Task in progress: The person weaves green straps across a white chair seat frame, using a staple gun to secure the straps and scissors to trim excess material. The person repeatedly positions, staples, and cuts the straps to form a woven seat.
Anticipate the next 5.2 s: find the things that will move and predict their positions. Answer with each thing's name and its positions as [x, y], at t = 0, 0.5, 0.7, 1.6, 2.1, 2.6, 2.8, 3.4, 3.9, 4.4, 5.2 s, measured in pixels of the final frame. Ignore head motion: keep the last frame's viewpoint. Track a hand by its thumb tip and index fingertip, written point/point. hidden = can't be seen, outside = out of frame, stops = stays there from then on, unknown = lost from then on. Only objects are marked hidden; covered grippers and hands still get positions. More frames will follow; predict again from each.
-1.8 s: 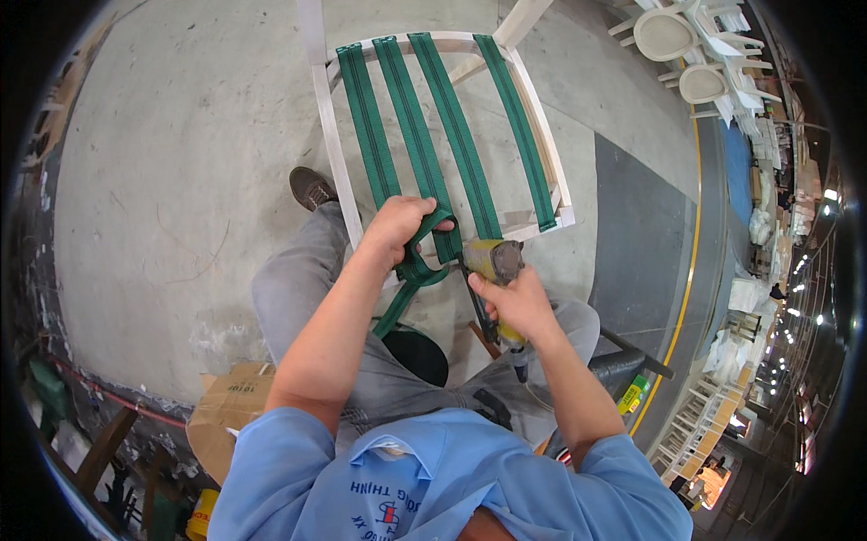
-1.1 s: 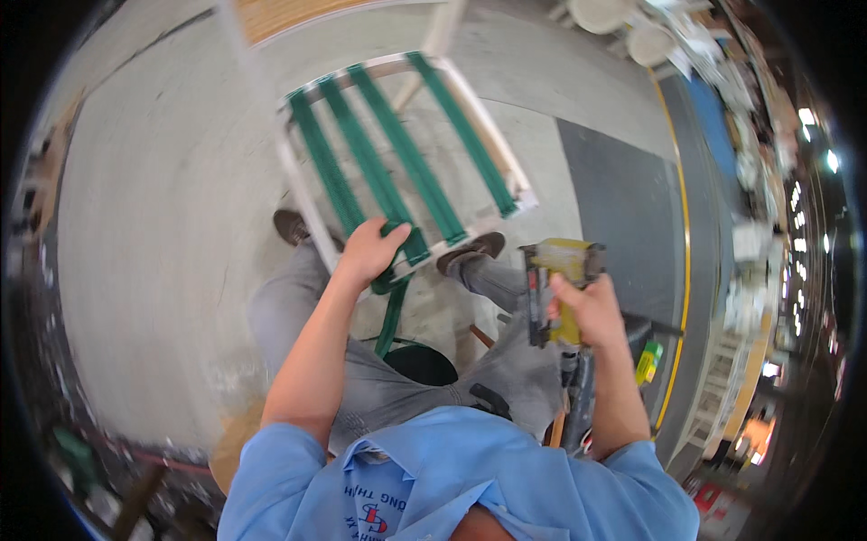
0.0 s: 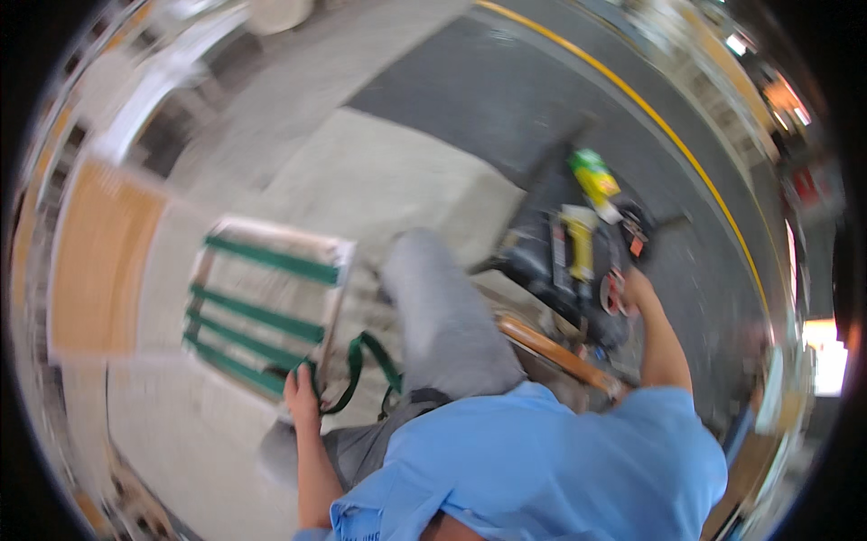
red and white handled scissors: [614, 287] [539, 247] [380, 315] [328, 315] [624, 254] [613, 267] hidden hidden hidden hidden hidden
long green webbing strap: [352, 360] [316, 397] [313, 395] [289, 385] [338, 296] [338, 334] [293, 327] [279, 349] [273, 350] [268, 322] [279, 303]
left hand: [301, 365]/[303, 367] [284, 373]/[294, 375] [281, 373]/[289, 373] [281, 376]/[282, 363] [345, 309]/[340, 307] [342, 336]/[344, 330] [293, 330]/[293, 316] [279, 364]/[275, 353] [262, 351]/[265, 346] [245, 312]/[242, 311] [229, 274]/[215, 265]
right hand: [613, 288]/[626, 281] [539, 274]/[532, 240] [401, 322]/[379, 299] [337, 317]/[321, 300] [616, 261]/[629, 248] [608, 268]/[622, 256] [571, 233]/[576, 217] [279, 329]/[284, 330] [267, 333]/[257, 325] [245, 294]/[244, 292] [214, 255]/[217, 254]

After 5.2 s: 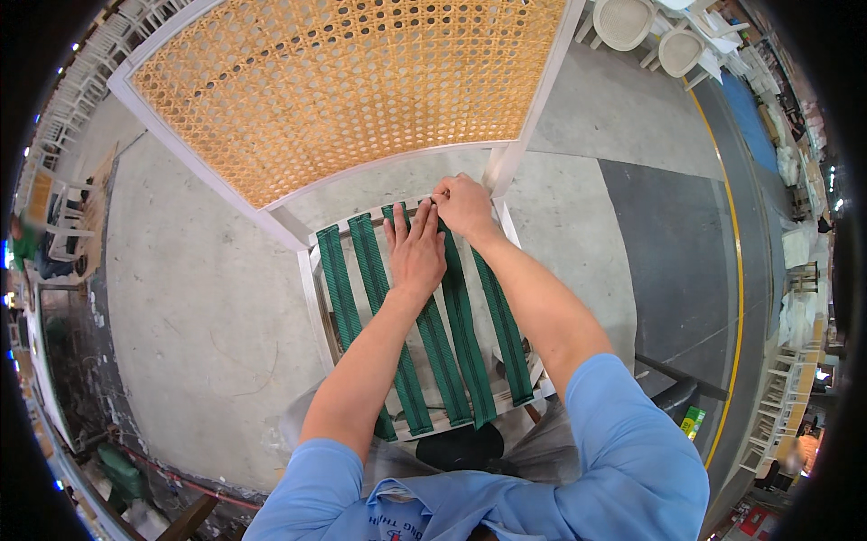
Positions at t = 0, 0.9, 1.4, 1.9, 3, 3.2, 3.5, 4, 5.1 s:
yellow pneumatic staple gun: hidden [646, 462] [683, 441] [520, 241] [458, 218] [454, 218] [457, 223] [486, 225] [645, 448]
long green webbing strap: [461, 318] [434, 327] [448, 333] [468, 324] [470, 319] [469, 320] [470, 319] [471, 314] [485, 405]
left hand: [439, 235]/[431, 206] [436, 222]/[430, 189] [433, 230]/[427, 198] [449, 231]/[438, 197] [445, 233]/[431, 227] [444, 233]/[431, 227] [444, 233]/[431, 226] [447, 234]/[430, 225] [486, 381]/[493, 380]
right hand: [440, 195]/[440, 196] [638, 460]/[645, 463] [671, 432]/[683, 421] [498, 224]/[504, 230] [438, 194]/[449, 208] [435, 197]/[447, 210] [438, 198]/[450, 212] [470, 198]/[479, 207] [660, 428]/[649, 434]

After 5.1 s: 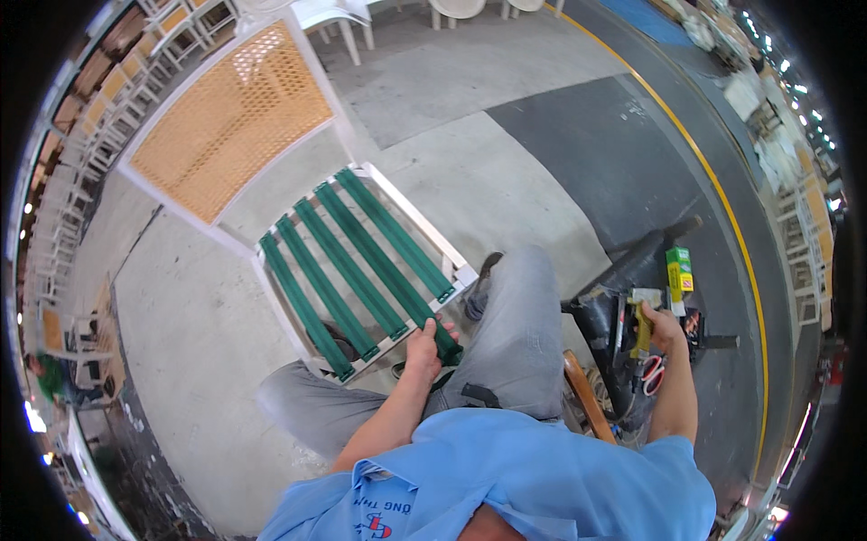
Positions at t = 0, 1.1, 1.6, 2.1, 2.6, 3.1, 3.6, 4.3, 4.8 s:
white chair with cane back: [345, 250] [345, 250] [345, 250] [345, 250] [346, 265] [347, 276] [347, 264] [340, 251] [336, 243]
yellow pneumatic staple gun: [638, 325] [647, 340] [647, 340] [647, 340] [647, 340] [647, 340] [647, 340] [654, 351] [555, 277]
long green webbing strap: [442, 341] [448, 333] [449, 343] [439, 362] [430, 344] [431, 324] [440, 333] [445, 338] [433, 300]
left hand: [429, 317]/[440, 317] [452, 340]/[452, 346] [435, 317]/[424, 282] [433, 314]/[423, 280] [427, 348]/[434, 350] [423, 321]/[436, 315] [416, 297]/[423, 296] [414, 262]/[423, 261] [416, 260]/[427, 258]
right hand: [643, 299]/[639, 313] [433, 327]/[440, 326] [437, 318]/[442, 317] [432, 284]/[413, 294] [427, 276]/[411, 284] [443, 284]/[428, 291] [437, 308]/[434, 320] [647, 364]/[657, 352] [535, 284]/[541, 272]

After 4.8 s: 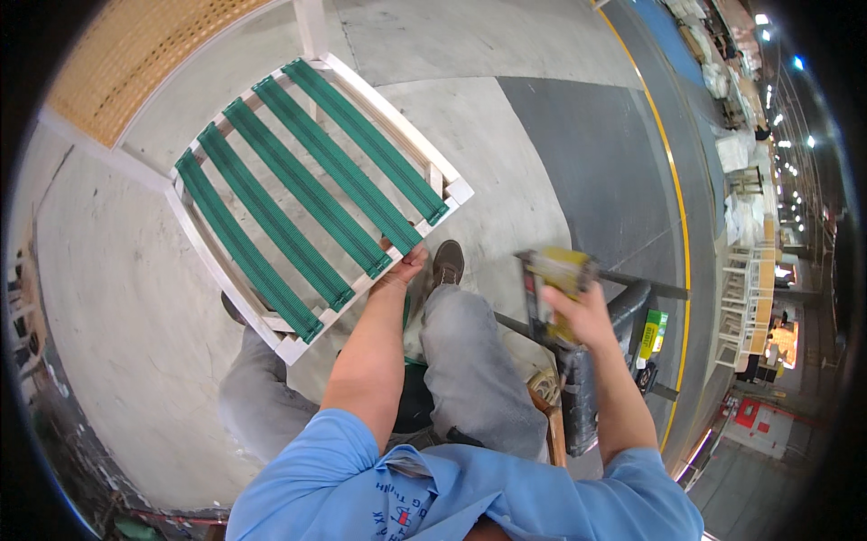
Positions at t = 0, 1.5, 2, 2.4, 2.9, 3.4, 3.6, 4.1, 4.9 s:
white chair with cane back: [291, 183] [300, 172] [293, 180] [292, 179] [295, 178] [291, 184] [295, 171] [300, 176] [302, 201]
yellow pneumatic staple gun: [559, 288] [512, 272] [467, 253] [452, 255] [441, 258] [625, 317] [643, 361] [614, 370] [614, 370]
red and white handled scissors: [613, 405] [613, 405] [613, 405] [613, 405] [613, 405] [613, 405] [613, 405] [613, 405] [630, 366]
long green webbing strap: [406, 277] [419, 253] [384, 265] [381, 268] [381, 266] [382, 323] [391, 324] [398, 320] [376, 338]
left hand: [393, 224]/[407, 225] [415, 267]/[410, 255] [378, 211]/[389, 216] [373, 210]/[387, 214] [373, 210]/[389, 209] [384, 236]/[373, 232] [392, 237]/[377, 223] [379, 269]/[364, 255] [364, 291]/[370, 287]
right hand: [542, 294]/[546, 279] [491, 279]/[494, 265] [450, 264]/[455, 247] [431, 265]/[439, 246] [423, 272]/[435, 255] [624, 296]/[617, 293] [645, 340]/[633, 342] [610, 368]/[608, 369] [611, 375]/[626, 347]

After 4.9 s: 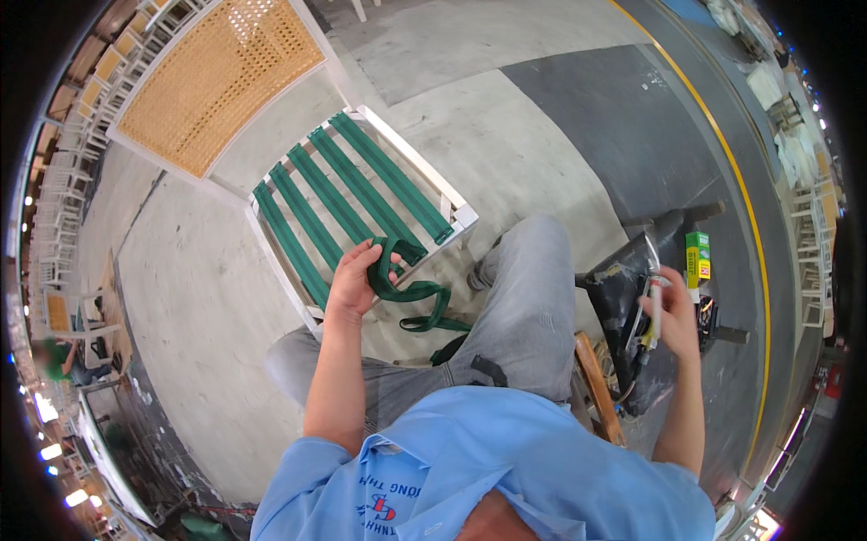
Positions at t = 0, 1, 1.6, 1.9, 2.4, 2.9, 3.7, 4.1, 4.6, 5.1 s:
white chair with cane back: [339, 196] [339, 196] [339, 196] [339, 196] [339, 196] [360, 166] [355, 220] [357, 227] stops
red and white handled scissors: [654, 291] [443, 249] [678, 331] [664, 353] [665, 357] [665, 357] [665, 357] [665, 357] [665, 357] hidden
long green webbing strap: [393, 284] [389, 282] [401, 320] [401, 301] [455, 345] [371, 284] [456, 304] [393, 287] [419, 263] [430, 292]
left hand: [377, 244]/[384, 244] [383, 251]/[391, 249] [340, 291]/[360, 302] [351, 286]/[369, 291] [481, 305]/[477, 311] [302, 210]/[317, 219] [425, 268]/[441, 280] [358, 231]/[355, 227] [434, 335]/[435, 322] [298, 341]/[305, 323]
right hand: [639, 306]/[651, 274] [461, 259]/[446, 242] [662, 336]/[680, 327] [660, 362]/[672, 355] [566, 215]/[569, 200] [421, 224]/[427, 234] [449, 136]/[466, 130] [461, 219]/[455, 229] [417, 263]/[411, 267] [422, 273]/[418, 282]

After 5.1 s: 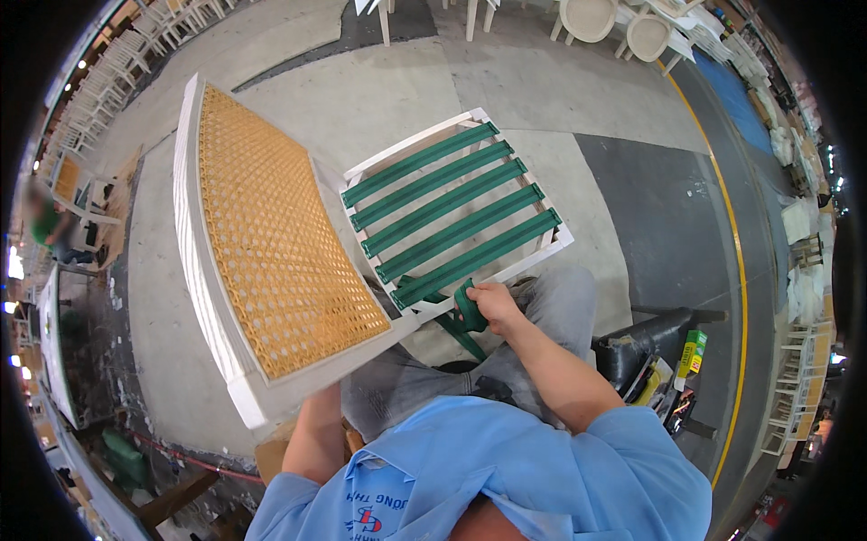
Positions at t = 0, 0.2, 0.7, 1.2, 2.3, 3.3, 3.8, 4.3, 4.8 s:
long green webbing strap: [467, 308] [454, 306] [447, 303] [418, 279] [411, 264] [413, 258] [407, 255] [407, 258] [409, 262]
left hand: [339, 307]/[349, 293] [414, 281]/[415, 274] [431, 285]/[439, 279] [392, 259]/[399, 249] [374, 228]/[386, 220] [362, 195]/[367, 200] [354, 198]/[361, 200] [353, 201]/[352, 201] [362, 209]/[352, 201]
right hand: [468, 288]/[460, 295] [456, 276]/[451, 280] [457, 264]/[441, 277] [417, 260]/[413, 266] [400, 221]/[397, 227] [375, 180]/[369, 196] [372, 190]/[373, 186] [366, 194]/[364, 191] [359, 187]/[361, 188]

